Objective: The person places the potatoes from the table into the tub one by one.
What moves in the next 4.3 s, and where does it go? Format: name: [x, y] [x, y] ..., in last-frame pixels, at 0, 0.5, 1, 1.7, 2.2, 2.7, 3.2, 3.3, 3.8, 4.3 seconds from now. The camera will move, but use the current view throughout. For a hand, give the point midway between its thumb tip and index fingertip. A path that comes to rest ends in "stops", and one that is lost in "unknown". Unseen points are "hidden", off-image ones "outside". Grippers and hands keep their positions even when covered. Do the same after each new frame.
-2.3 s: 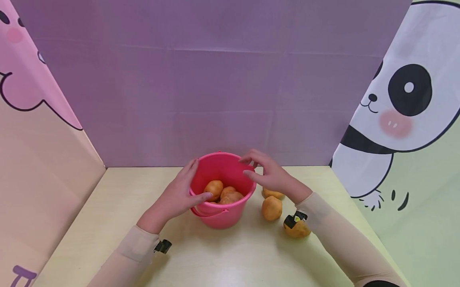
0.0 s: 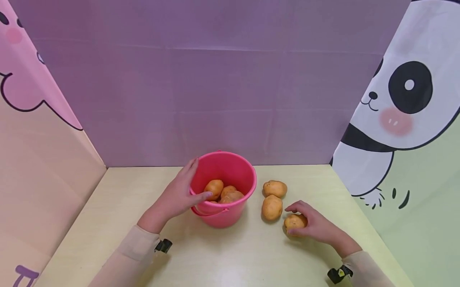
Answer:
yellow-brown potato: [296, 224] [296, 225] [296, 219] [290, 193] [282, 182] [275, 173] [261, 165] [258, 165] [244, 163] [237, 161]
right hand: [278, 218] [277, 224] [278, 219] [271, 194] [263, 184] [257, 176] [243, 169] [240, 168] [227, 167] [220, 165]

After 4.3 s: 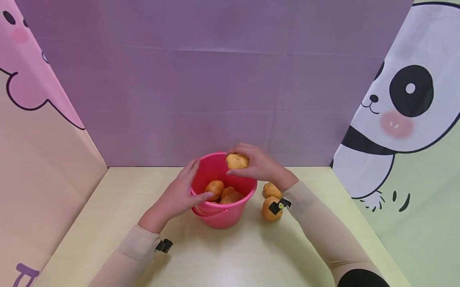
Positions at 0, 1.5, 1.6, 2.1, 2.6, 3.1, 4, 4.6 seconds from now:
yellow-brown potato: [238, 162] [227, 182] stops
right hand: [221, 166] [215, 167] [218, 165] [246, 162] [257, 184] [256, 201] [255, 210] [255, 208]

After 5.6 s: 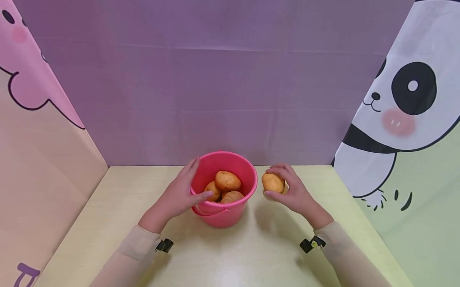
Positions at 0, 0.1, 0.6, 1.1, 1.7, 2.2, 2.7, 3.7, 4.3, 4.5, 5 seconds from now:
yellow-brown potato: [273, 183] [272, 181] [263, 172] [250, 172] [236, 172] [226, 174] [218, 174] [208, 194] stops
right hand: [258, 182] [257, 180] [249, 172] [237, 172] [223, 172] [213, 175] [205, 175] [204, 175] [231, 162] [240, 162] [256, 167]

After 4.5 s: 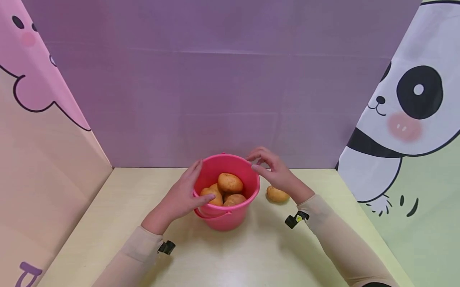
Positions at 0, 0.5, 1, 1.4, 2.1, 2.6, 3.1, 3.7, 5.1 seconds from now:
yellow-brown potato: [277, 195] [277, 195] [277, 195] [277, 195] [277, 193] [277, 192] [280, 181] [276, 170] [215, 170]
right hand: [243, 165] [258, 170] [265, 182] [266, 187] [263, 192] [263, 191] [265, 179] [259, 167] [217, 168]

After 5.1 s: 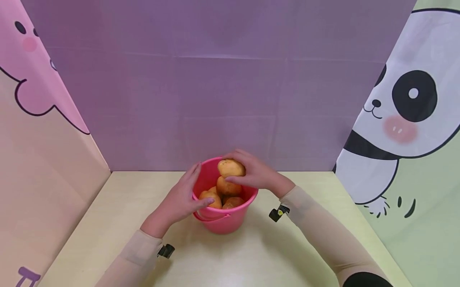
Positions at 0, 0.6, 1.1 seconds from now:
yellow-brown potato: [231, 169] [221, 169] [217, 172]
right hand: [217, 170] [208, 171] [205, 174]

